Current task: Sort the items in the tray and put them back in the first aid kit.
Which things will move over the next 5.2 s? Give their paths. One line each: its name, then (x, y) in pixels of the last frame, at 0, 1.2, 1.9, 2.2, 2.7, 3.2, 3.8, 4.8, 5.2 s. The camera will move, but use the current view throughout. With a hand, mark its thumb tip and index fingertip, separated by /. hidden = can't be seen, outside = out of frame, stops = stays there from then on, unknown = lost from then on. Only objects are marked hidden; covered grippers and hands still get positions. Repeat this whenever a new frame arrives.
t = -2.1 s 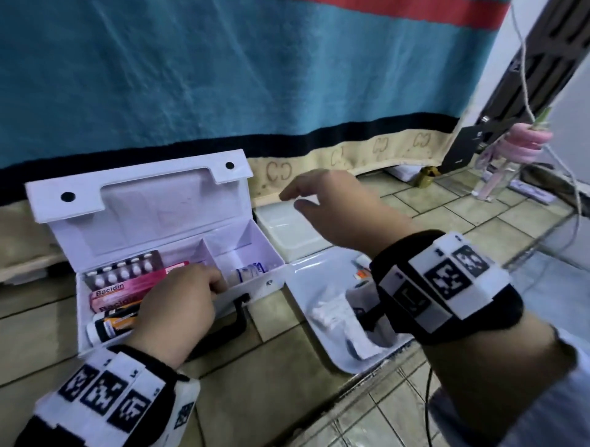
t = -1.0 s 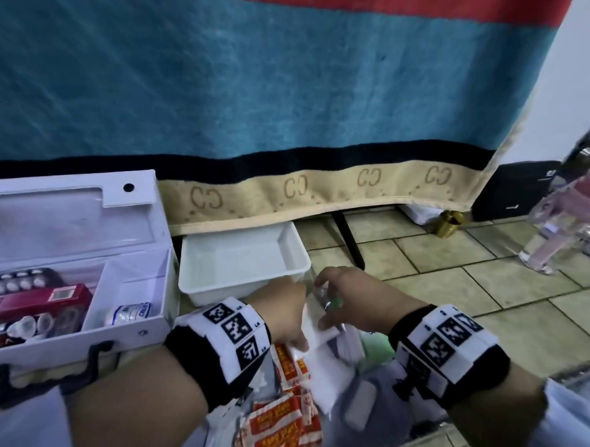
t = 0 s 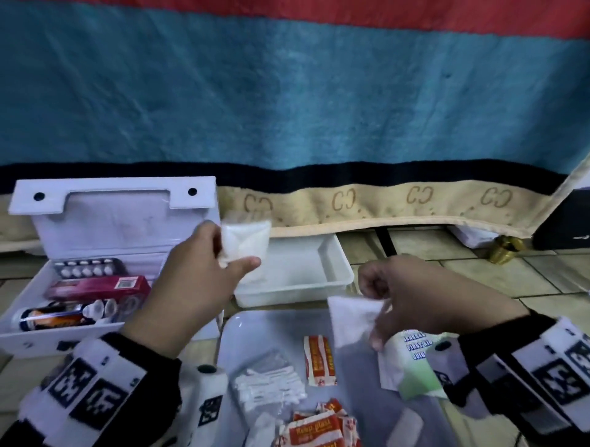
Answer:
white gauze packet: (355, 320) (169, 273) (181, 281) (176, 280) (179, 286) (187, 287) stops
bag of cotton swabs: (269, 385) (269, 385) (269, 385) (269, 385) (269, 385) (269, 385) (268, 384) (179, 268) (191, 272)
left hand: (259, 253)/(235, 244) (138, 298)/(157, 288) (86, 341)/(81, 329) (89, 343)/(79, 332) (89, 343)/(85, 328) (86, 348)/(83, 335) (73, 355)/(95, 336) (91, 342)/(82, 330) (84, 348)/(79, 340)
right hand: (372, 350)/(380, 303) (203, 256)/(196, 249) (191, 264)/(198, 263) (186, 249)/(178, 245) (191, 285)/(184, 284) (263, 263)/(255, 240) (267, 387)/(250, 350) (198, 267)/(191, 263) (221, 250)/(217, 221)

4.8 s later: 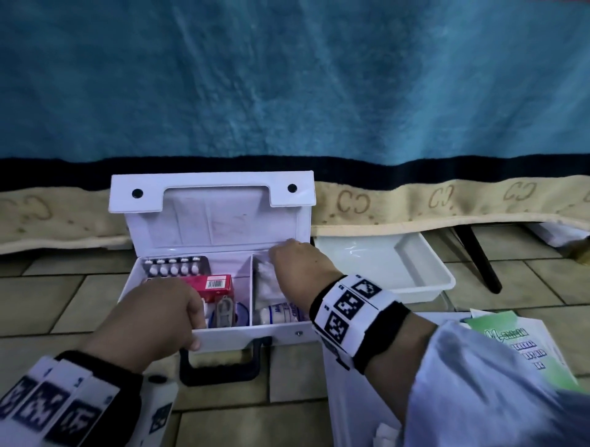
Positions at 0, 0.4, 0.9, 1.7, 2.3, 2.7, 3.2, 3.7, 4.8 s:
bag of cotton swabs: (266, 267) (278, 270) stops
long white bandage roll: (466, 345) (466, 345) (466, 345) (491, 338) (283, 294) (273, 292) (269, 302) (269, 303) (275, 301)
short white bandage roll: hidden hidden outside (572, 415) (334, 270) (289, 292) (274, 307) (272, 307) hidden
green first aid guide: (521, 348) (521, 348) (521, 348) (521, 348) (521, 348) (521, 348) (521, 348) (521, 348) (511, 356)
white lined card: (549, 343) (549, 343) (549, 343) (549, 343) (549, 343) (549, 343) (549, 343) (549, 343) (499, 371)
left hand: (200, 347)/(197, 336) (192, 352)/(197, 347) (454, 331)/(460, 326) (491, 332)/(498, 329) (275, 287)/(280, 277) (260, 289)/(277, 287) (268, 295)/(270, 291) (264, 294)/(274, 286) (398, 323)/(396, 313)
right hand: (294, 268)/(280, 262) (344, 256)/(330, 223) (577, 433)/(564, 396) (556, 426)/(553, 413) (330, 265)/(322, 257) (290, 287)/(281, 282) (280, 298)/(270, 295) (280, 299)/(270, 300) (531, 375)/(558, 355)

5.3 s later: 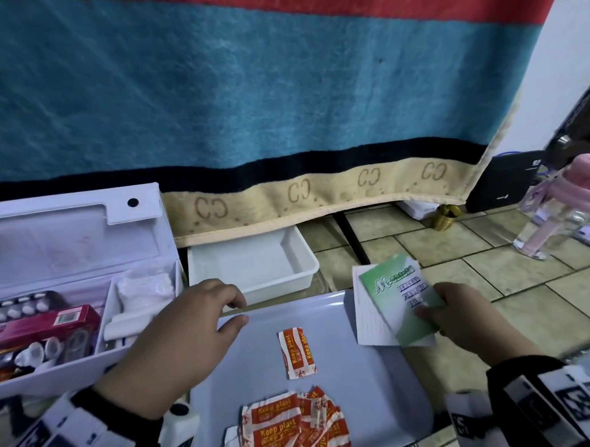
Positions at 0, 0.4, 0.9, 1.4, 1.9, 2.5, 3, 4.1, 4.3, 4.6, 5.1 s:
white first aid case: (83, 290) (83, 290) (83, 290) (79, 299) (103, 283) (101, 284) (91, 285) (78, 293) (85, 291) (74, 290) (49, 290)
green first aid guide: (404, 297) (374, 245) (92, 286) (49, 237) outside outside outside outside outside outside outside
white lined card: (376, 315) (333, 258) outside outside outside outside outside outside outside outside outside
left hand: (252, 307)/(253, 301) (227, 309)/(229, 308) outside outside outside outside outside outside outside outside outside
right hand: (417, 310)/(428, 313) (381, 260)/(378, 257) (118, 292)/(110, 299) (67, 235)/(62, 236) (22, 162)/(13, 156) (22, 210)/(15, 210) outside (22, 235)/outside (8, 241)/outside (15, 208)/(19, 201) (18, 226)/outside

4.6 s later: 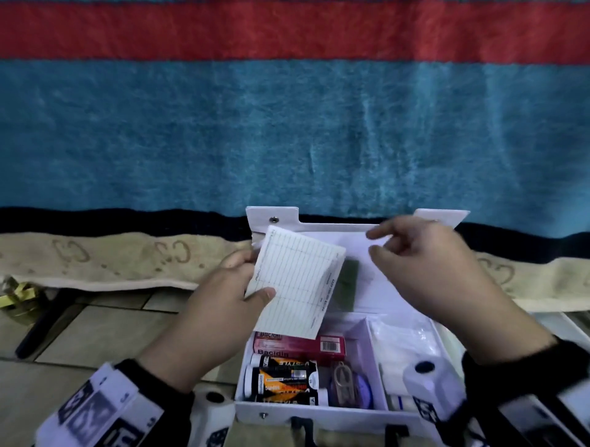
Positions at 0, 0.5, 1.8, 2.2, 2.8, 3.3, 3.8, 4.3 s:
white lined card: (295, 282) (332, 238) (391, 283) (391, 281) (391, 283) (391, 281) (386, 281) (386, 281)
left hand: (273, 281)/(284, 268) (288, 274)/(294, 243) (293, 280)/(299, 244) (291, 279)/(297, 245) (289, 277)/(297, 246) (288, 274)/(297, 243) (325, 315)/(341, 291) (355, 422)/(370, 382)
right hand: (369, 246)/(362, 238) (354, 260)/(345, 245) (414, 252)/(400, 259) (412, 247)/(398, 249) (421, 247)/(402, 250) (425, 246)/(403, 245) (514, 308)/(443, 256) outside

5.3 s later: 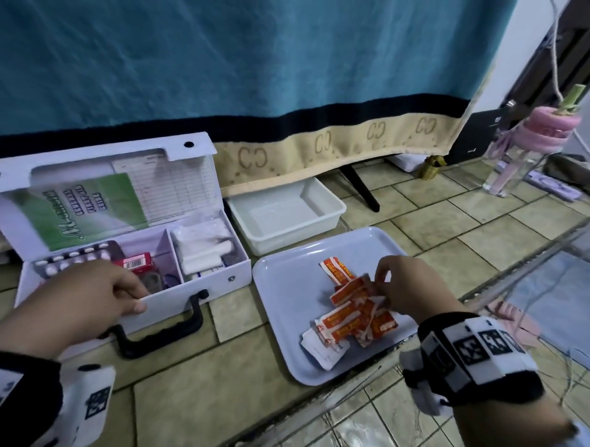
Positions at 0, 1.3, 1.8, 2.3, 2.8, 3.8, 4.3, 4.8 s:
orange plaster strip: (352, 290) (115, 158) (115, 193) (121, 202) stops
orange plaster strip: (337, 271) hidden hidden hidden hidden (331, 267) (339, 262) (229, 214)
left hand: (141, 315)/(144, 309) (107, 309)/(71, 324) (110, 305)/(77, 318) (109, 304)/(79, 315) (109, 305)/(71, 320) (110, 320)/(85, 328) (109, 319)/(85, 329) (113, 314)/(81, 329)
right hand: (368, 287)/(376, 284) (130, 145)/(113, 144) (100, 171)/(95, 179) (107, 184)/(105, 186) (105, 184)/(105, 188) (328, 271)/(341, 262) (337, 259)/(345, 251) (233, 219)/(236, 221)

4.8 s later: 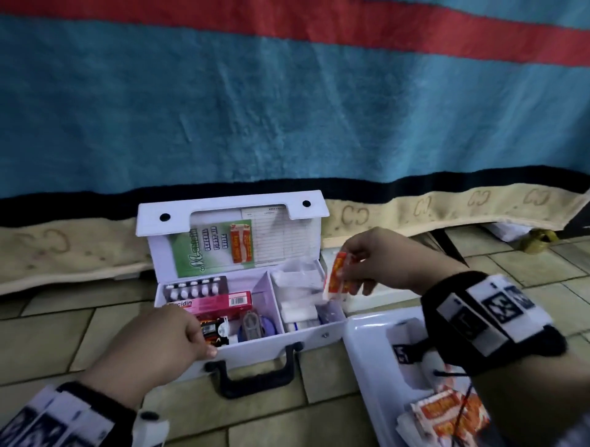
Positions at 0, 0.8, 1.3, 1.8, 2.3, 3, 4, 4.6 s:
white first aid case: (242, 281) (242, 268) stops
orange plaster strip: (339, 274) (255, 218) (255, 235) (253, 232) (254, 234) stops
left hand: (221, 351)/(198, 360) (220, 344)/(197, 348) (221, 341)/(199, 345) (221, 341)/(198, 344) (219, 341)/(193, 348) stops
right hand: (341, 278)/(344, 281) (261, 219)/(258, 223) (257, 220)/(257, 224) (265, 224)/(262, 227) (265, 223)/(260, 229) (247, 220)/(235, 223) (245, 226)/(239, 231) (251, 226)/(247, 221)

